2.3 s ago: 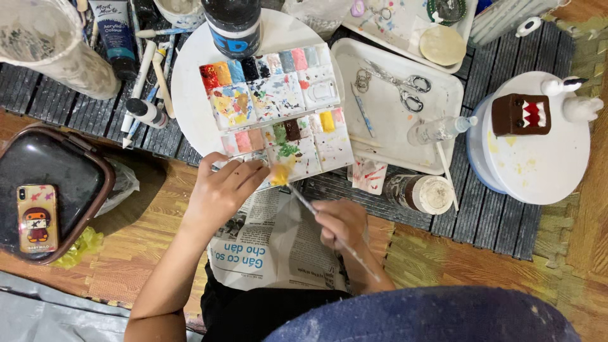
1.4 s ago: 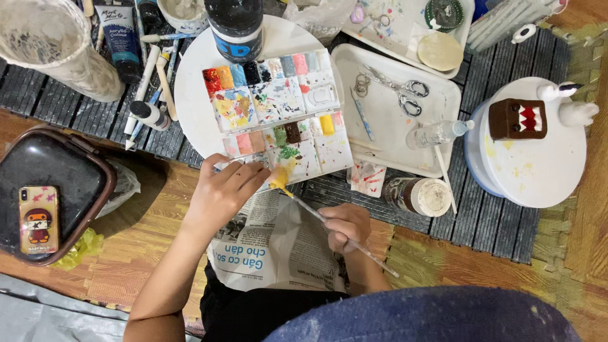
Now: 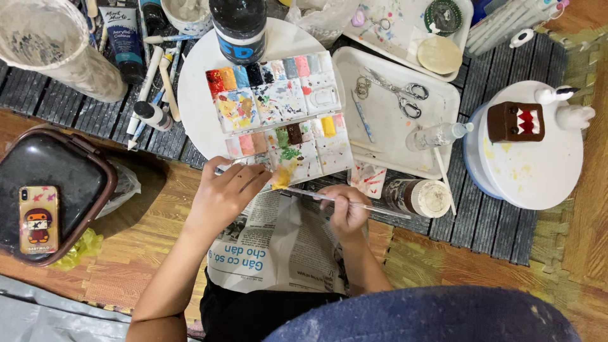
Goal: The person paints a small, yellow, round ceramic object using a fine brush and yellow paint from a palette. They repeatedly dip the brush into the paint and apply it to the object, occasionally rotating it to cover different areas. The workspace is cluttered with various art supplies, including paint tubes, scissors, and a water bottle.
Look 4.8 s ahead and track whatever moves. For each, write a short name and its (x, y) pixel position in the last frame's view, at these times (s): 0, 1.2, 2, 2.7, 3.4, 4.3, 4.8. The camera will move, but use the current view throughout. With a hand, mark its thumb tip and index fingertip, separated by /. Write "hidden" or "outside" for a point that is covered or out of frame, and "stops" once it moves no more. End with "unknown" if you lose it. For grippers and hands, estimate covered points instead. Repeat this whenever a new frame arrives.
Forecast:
fine paintbrush with yellow tip: (344, 201) (345, 228) (341, 224) (325, 236) (328, 227) (350, 225) (356, 179)
left hand: (255, 184)/(268, 172) (254, 184)/(268, 172) (252, 185)/(267, 172) (254, 183)/(268, 172) (252, 185)/(267, 173) (250, 185)/(263, 173) (271, 185)/(271, 172)
right hand: (342, 195)/(333, 194) (343, 228)/(333, 218) (339, 226)/(330, 213) (323, 234)/(319, 223) (322, 227)/(317, 221) (345, 222)/(337, 209) (356, 180)/(349, 172)

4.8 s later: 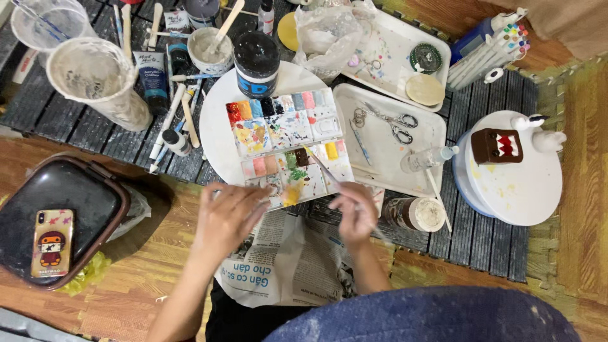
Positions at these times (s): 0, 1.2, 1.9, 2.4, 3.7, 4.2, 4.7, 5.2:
fine paintbrush with yellow tip: (348, 196) (360, 208) (595, 161) (581, 62) (585, 63) outside (469, 107) (386, 113)
small yellow ceramic charm: (291, 195) (289, 195) (428, 121) (515, 93) (482, 81) (501, 76) stops
small white ceramic charm with key ring: (494, 75) (494, 75) (494, 75) (494, 75) (495, 88) (495, 118) (369, 167) (329, 184)
left hand: (271, 201)/(271, 189) (261, 198)/(261, 187) (436, 108)/(448, 84) (530, 71)/(547, 54) (497, 60)/(490, 53) (516, 117)/(529, 100) (383, 162)/(388, 155) (336, 177)/(340, 172)
right hand: (348, 197)/(341, 189) (365, 219)/(352, 215) (563, 185)/(558, 186) (533, 81)/(556, 81) (540, 74)/(555, 81) (554, 108)/(586, 120) (417, 144)/(446, 148) (355, 148)/(376, 148)

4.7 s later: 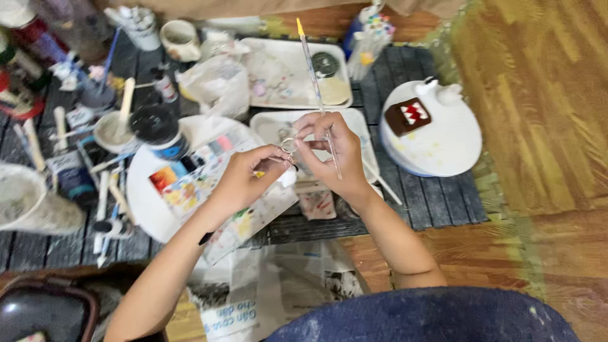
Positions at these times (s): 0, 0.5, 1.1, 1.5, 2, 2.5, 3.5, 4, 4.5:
fine paintbrush with yellow tip: (319, 97) (264, 126) (306, 139) (301, 152) (281, 129) (107, 71) hidden hidden hidden
small white ceramic charm with key ring: (288, 176) (260, 206) (211, 232) (211, 239) (206, 233) (211, 237) (205, 238) (218, 235) (254, 226)
left hand: (284, 168)/(288, 160) (250, 197)/(253, 191) (190, 230)/(193, 224) (190, 237)/(194, 231) (185, 235)/(184, 227) (190, 243)/(192, 236) (189, 247)/(181, 237) (209, 248)/(191, 238) (244, 239)/(233, 224)
right hand: (297, 142)/(317, 137) (254, 166)/(268, 158) (334, 164)/(328, 159) (333, 167)/(322, 168) (311, 144)/(301, 138) (104, 67)/(112, 61) (114, 76)/(108, 53) (243, 223)/(237, 203) (253, 238)/(254, 218)

